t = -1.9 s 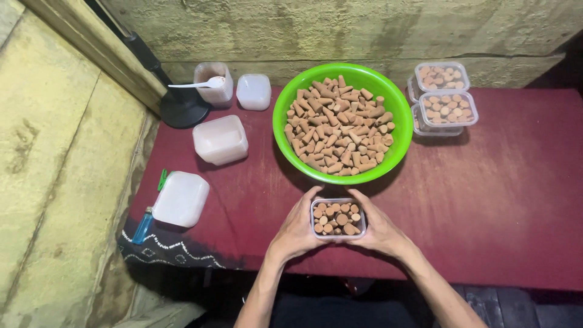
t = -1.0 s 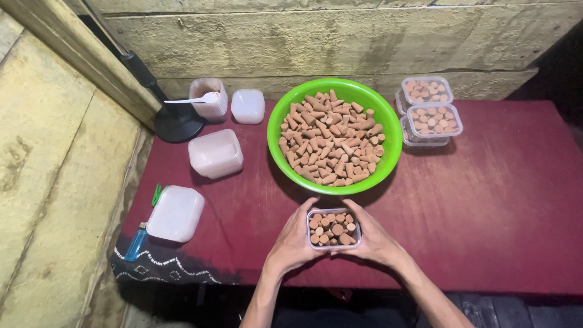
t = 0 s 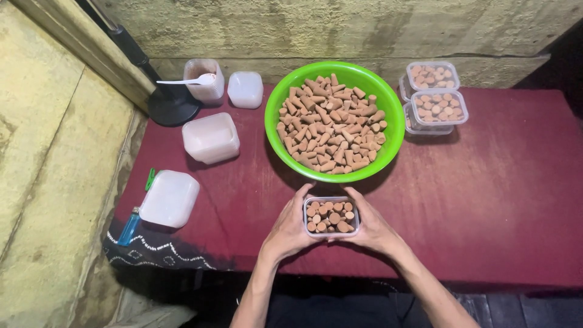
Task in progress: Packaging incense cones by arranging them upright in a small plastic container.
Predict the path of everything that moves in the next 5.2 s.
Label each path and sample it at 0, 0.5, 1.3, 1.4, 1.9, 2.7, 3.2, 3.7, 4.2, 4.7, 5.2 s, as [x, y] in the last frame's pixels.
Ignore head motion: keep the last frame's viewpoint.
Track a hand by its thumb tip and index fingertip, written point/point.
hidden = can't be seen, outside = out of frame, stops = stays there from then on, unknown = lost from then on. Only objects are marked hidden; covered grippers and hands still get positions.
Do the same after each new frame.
left hand: [329, 244]/[313, 183] [330, 241]/[315, 182] [335, 245]/[331, 216] [335, 249]/[329, 225] [344, 244]/[340, 226] [350, 243]/[338, 225] [355, 246]/[346, 223] [356, 244]/[346, 220] [358, 247]/[351, 212] stops
right hand: [332, 244]/[342, 189] [331, 242]/[344, 186] [331, 246]/[331, 211] [332, 247]/[332, 211] [335, 245]/[342, 216] [363, 219]/[346, 216] [369, 213]/[347, 209] [369, 213]/[348, 213] [368, 212]/[347, 209] [370, 218]/[351, 218] [368, 226]/[349, 223]

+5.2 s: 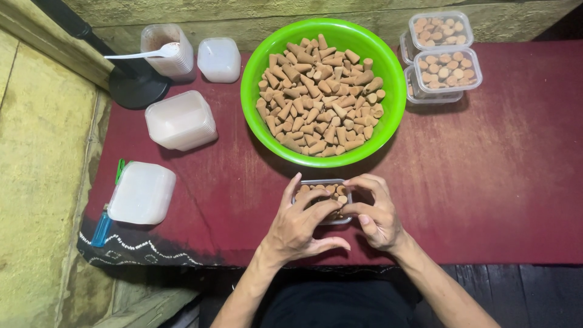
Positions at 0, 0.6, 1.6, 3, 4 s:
left hand: [351, 243]/[343, 203] [349, 239]/[338, 198] [344, 239]/[330, 200] [342, 239]/[330, 199] [356, 244]/[345, 188]

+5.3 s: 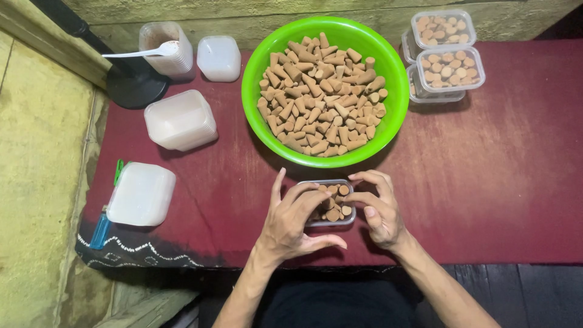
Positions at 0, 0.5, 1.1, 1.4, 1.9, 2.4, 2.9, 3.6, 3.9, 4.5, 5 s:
left hand: [347, 244]/[331, 192] [341, 247]/[345, 161] [242, 155]/[289, 110] [263, 162]/[302, 124] [284, 170]/[311, 127] [313, 174]/[316, 134] [315, 168]/[317, 135] [336, 214]/[341, 186] [331, 219]/[337, 188] [331, 207]/[336, 186] [334, 208]/[340, 191]
right hand: [371, 209]/[345, 199] [395, 161]/[345, 149] [380, 135]/[359, 151] [345, 200]/[335, 191] [335, 199]/[340, 196] [343, 205]/[340, 199] [351, 184]/[345, 177] [348, 201]/[345, 195] [346, 206]/[335, 191] [351, 202]/[344, 191] [345, 200]/[342, 193]

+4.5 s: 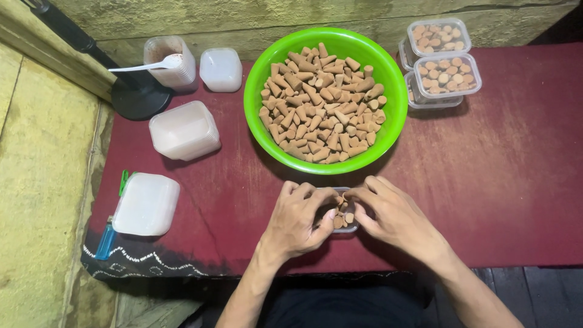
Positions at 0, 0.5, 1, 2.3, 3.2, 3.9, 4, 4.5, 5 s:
left hand: [335, 213]/[340, 193] [339, 215]/[344, 198] [339, 213]/[343, 199] [332, 210]/[339, 200] [366, 213]/[365, 174] [309, 88]/[326, 75] [305, 105]/[334, 77] [241, 156]/[303, 91] [172, 203]/[167, 161]
right hand: [355, 208]/[348, 197] [349, 206]/[346, 199] [350, 204]/[344, 197] [359, 215]/[356, 213] [364, 179]/[350, 163] [343, 146]/[322, 99] [345, 113]/[327, 73] [341, 87]/[337, 56] [167, 158]/[169, 169]

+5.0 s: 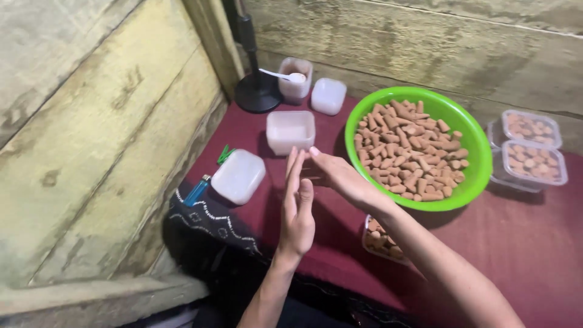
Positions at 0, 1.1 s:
left hand: [306, 179]/[303, 151] [261, 201]/[206, 178]
right hand: [305, 148]/[289, 159] [259, 166]/[256, 158]

